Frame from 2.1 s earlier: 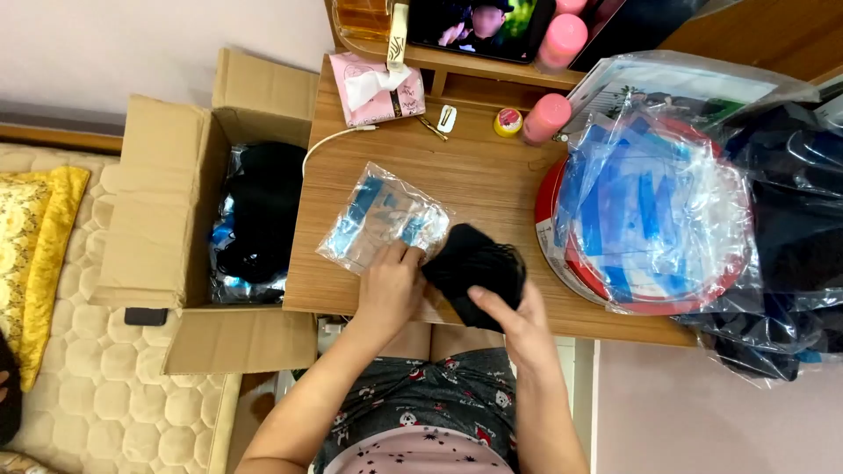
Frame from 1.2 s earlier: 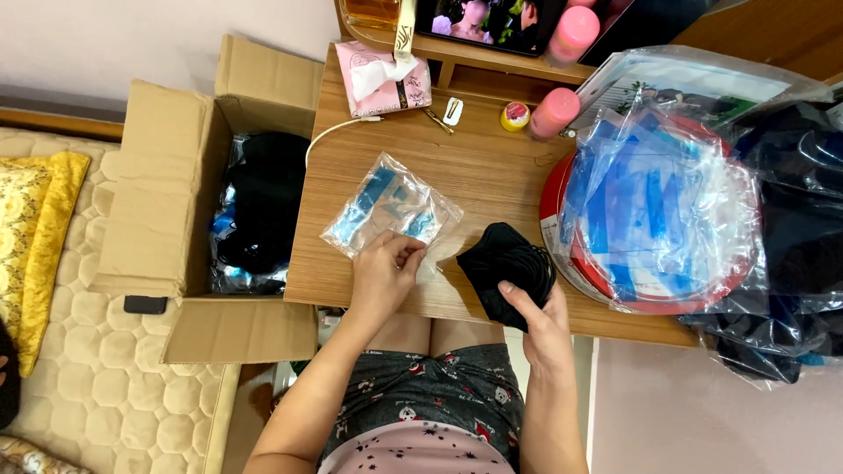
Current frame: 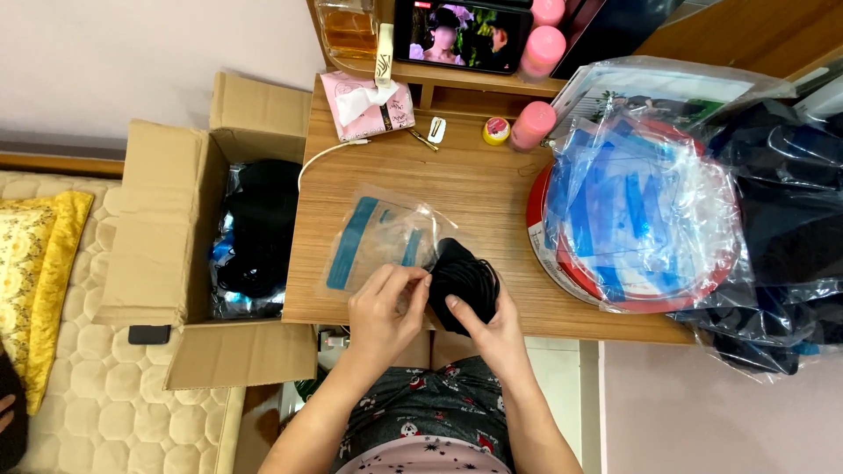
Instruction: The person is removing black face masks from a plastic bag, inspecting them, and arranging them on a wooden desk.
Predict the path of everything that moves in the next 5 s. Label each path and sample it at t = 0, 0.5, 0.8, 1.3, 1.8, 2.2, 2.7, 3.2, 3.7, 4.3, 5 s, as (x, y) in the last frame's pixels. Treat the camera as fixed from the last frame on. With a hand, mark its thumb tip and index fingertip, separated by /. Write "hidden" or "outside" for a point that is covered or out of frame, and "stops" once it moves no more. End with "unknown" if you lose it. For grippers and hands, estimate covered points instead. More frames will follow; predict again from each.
clear plastic bag with blue print: (385, 245) (409, 245) (412, 241) (417, 248) (413, 245) (423, 248) (433, 247) (437, 266) (450, 284) (816, 192) outside
folded bundle of black face masks: (462, 282) (467, 277) (463, 276) (452, 279) (434, 264) (416, 257) (427, 251) (443, 267) (452, 283) (811, 194) outside
left hand: (424, 277)/(428, 279) (446, 292)/(451, 291) (433, 288)/(411, 271) (443, 290)/(393, 226) (432, 281)/(415, 247) (445, 279)/(431, 271) (443, 271)/(445, 260) (424, 311)/(390, 269) (447, 299)/(434, 269) (390, 259)/(380, 237) (388, 251)/(385, 238)
right hand: (450, 295)/(461, 267) (462, 293)/(472, 270) (455, 293)/(465, 282) (445, 290)/(453, 270) (453, 291)/(465, 254) (449, 286)/(449, 268) (431, 321)/(476, 259) (487, 266)/(466, 244) (435, 317)/(475, 250) (806, 200)/outside outside

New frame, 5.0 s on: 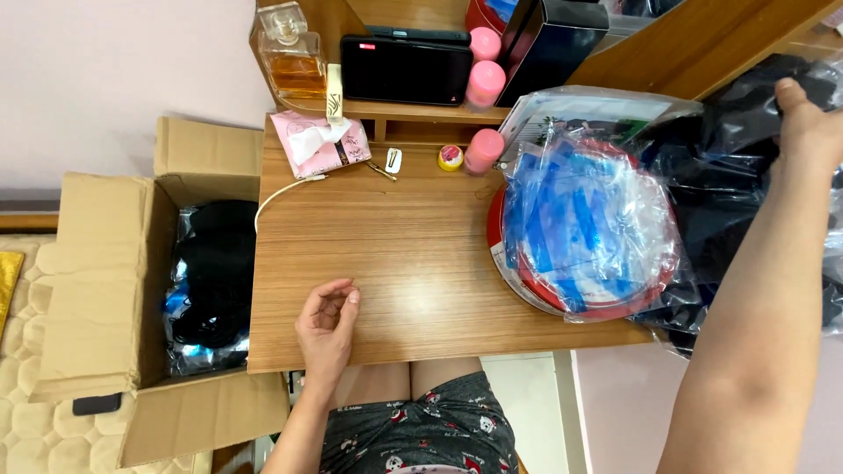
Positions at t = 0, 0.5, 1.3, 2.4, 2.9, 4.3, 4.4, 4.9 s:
stack of black face masks with ear loops: hidden hidden (210, 247) (316, 298) (408, 334) (422, 320) (426, 304) (394, 329)
left hand: (354, 296)/(350, 282) (310, 312)/(298, 300) (217, 260)/(173, 248) (286, 326)/(292, 283) (398, 355)/(413, 316) (384, 347)/(390, 299) (383, 326)/(345, 282) (396, 346)/(408, 315)

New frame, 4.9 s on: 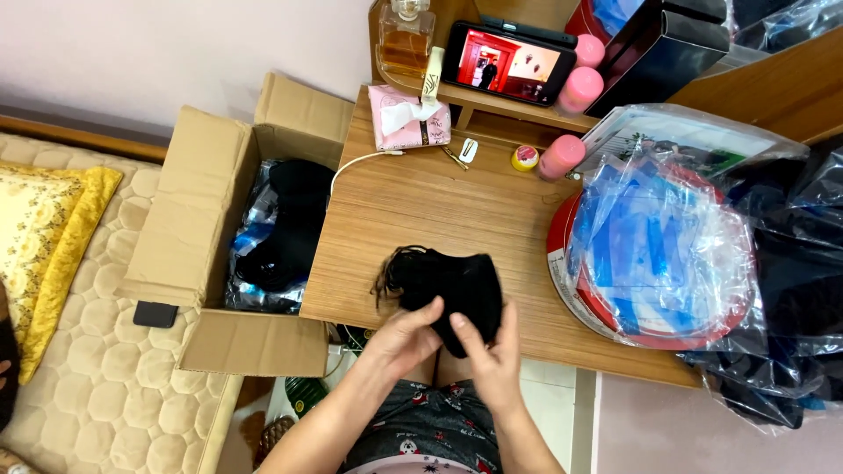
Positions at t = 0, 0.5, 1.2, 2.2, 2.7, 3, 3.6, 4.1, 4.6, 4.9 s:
stack of black face masks with ear loops: (444, 288) (439, 275) (437, 276) (433, 276) (344, 259) (384, 257) (403, 255) stops
left hand: (443, 304)/(457, 282) (436, 282)/(435, 266) (436, 286)/(433, 269) (438, 305)/(435, 289) (358, 273)/(347, 258) (392, 271)/(383, 249) (411, 272)/(399, 250) (415, 274)/(400, 248) (416, 279)/(401, 258) (415, 279)/(402, 259)
right hand: (458, 317)/(481, 291) (461, 289)/(497, 254) (460, 289)/(485, 265) (469, 320)/(468, 303) (503, 260)/(510, 255) (505, 264)/(520, 256) (502, 265)/(505, 257) (453, 264)/(461, 242) (443, 270)/(443, 247) (436, 273)/(443, 256)

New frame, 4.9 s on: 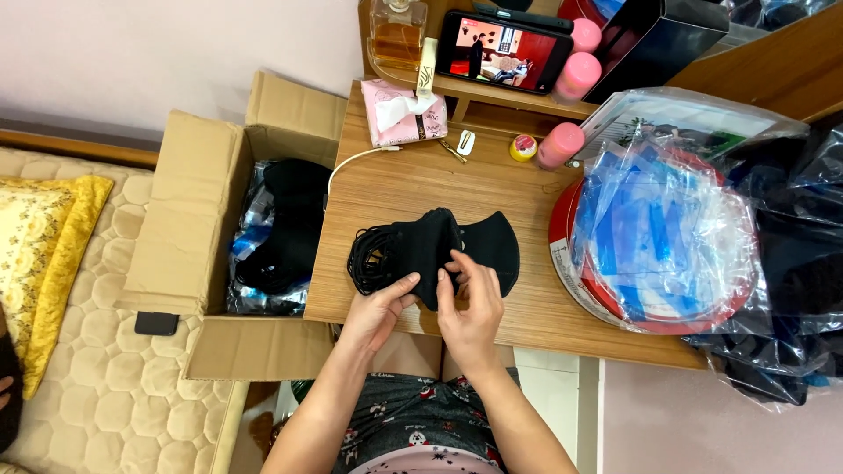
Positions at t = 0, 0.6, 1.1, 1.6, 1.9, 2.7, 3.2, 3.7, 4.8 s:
stack of black face masks with ear loops: (408, 258) (409, 256) (390, 260) (386, 257) (391, 258) (392, 260) (404, 261) (403, 259) (395, 262)
single black face mask: hidden hidden (503, 263) (483, 252) (486, 251) (485, 252) (488, 249) (488, 249) hidden
left hand: (421, 277)/(406, 258) (422, 282)/(408, 261) (398, 281)/(387, 262) (396, 270)/(385, 248) (400, 273)/(389, 252) (403, 275)/(387, 250) (418, 277)/(393, 253) (417, 280)/(398, 255) (407, 282)/(394, 255)
right hand: (443, 272)/(449, 254) (439, 286)/(432, 279) (530, 273)/(531, 272) (505, 260)/(505, 261) (508, 258)/(520, 253) (507, 259)/(521, 250) (460, 269)/(465, 247) (437, 283)/(437, 260) (518, 265)/(524, 260)

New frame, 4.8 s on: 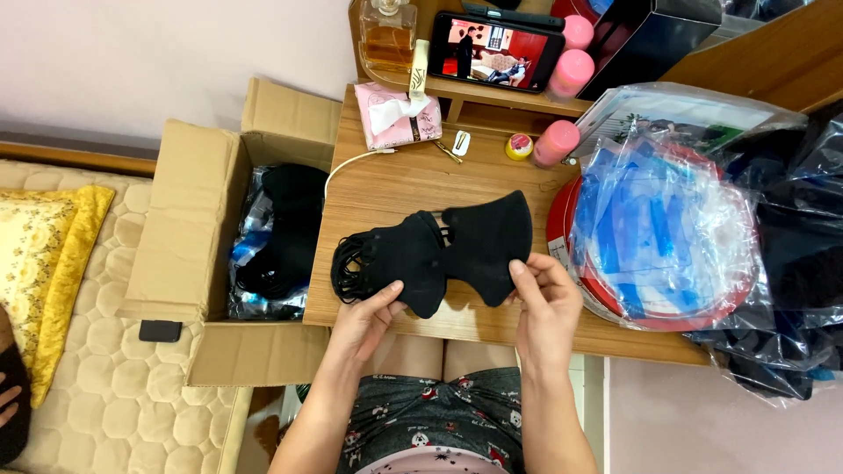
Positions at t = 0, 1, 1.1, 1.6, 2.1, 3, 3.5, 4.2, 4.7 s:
single black face mask: hidden hidden hidden hidden hidden hidden (425, 278) (485, 248) (483, 247)
right hand: (514, 264)/(520, 259) (495, 267)/(507, 241) (489, 271)/(496, 246) (483, 276)/(489, 254) (484, 281)/(495, 258) (421, 308)/(425, 292) (467, 290)/(457, 283) (508, 266)/(517, 256) (504, 269)/(518, 251)

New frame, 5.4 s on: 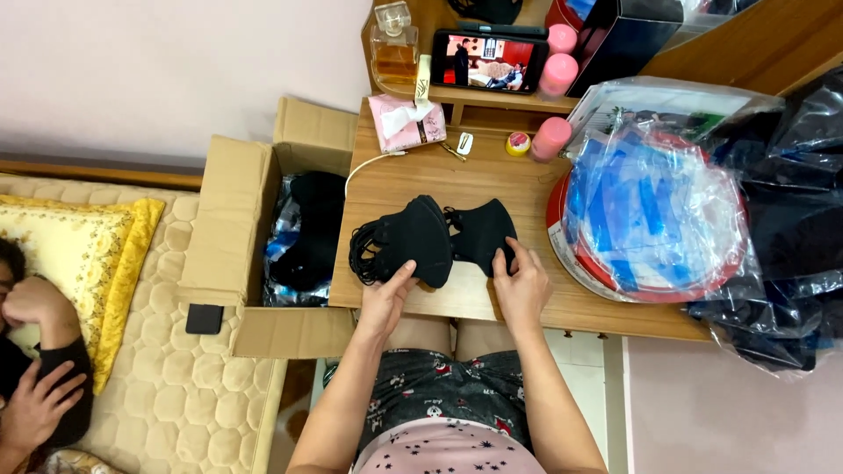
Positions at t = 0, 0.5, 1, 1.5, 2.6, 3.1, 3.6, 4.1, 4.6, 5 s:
stack of black face masks with ear loops: (404, 244) (405, 242) (403, 243) (407, 244) (405, 233) (405, 236) (403, 235) (406, 227) (387, 225) (391, 226)
single black face mask: hidden hidden hidden hidden hidden hidden hidden (444, 253) (478, 223) (479, 231)
left hand: (417, 260)/(400, 238) (419, 264)/(398, 238) (417, 263)/(396, 240) (421, 263)/(398, 237) (423, 249)/(405, 229) (419, 249)/(404, 235) (422, 251)/(408, 233) (412, 260)/(407, 240) (399, 241)/(388, 232) (402, 243)/(393, 230)
right hand: (500, 252)/(506, 242) (500, 254)/(505, 242) (499, 254)/(505, 244) (499, 256)/(505, 244) (438, 258)/(448, 233) (431, 259)/(446, 237) (444, 252)/(441, 249) (479, 270)/(482, 262) (505, 240)/(507, 237) (505, 245)/(510, 239)

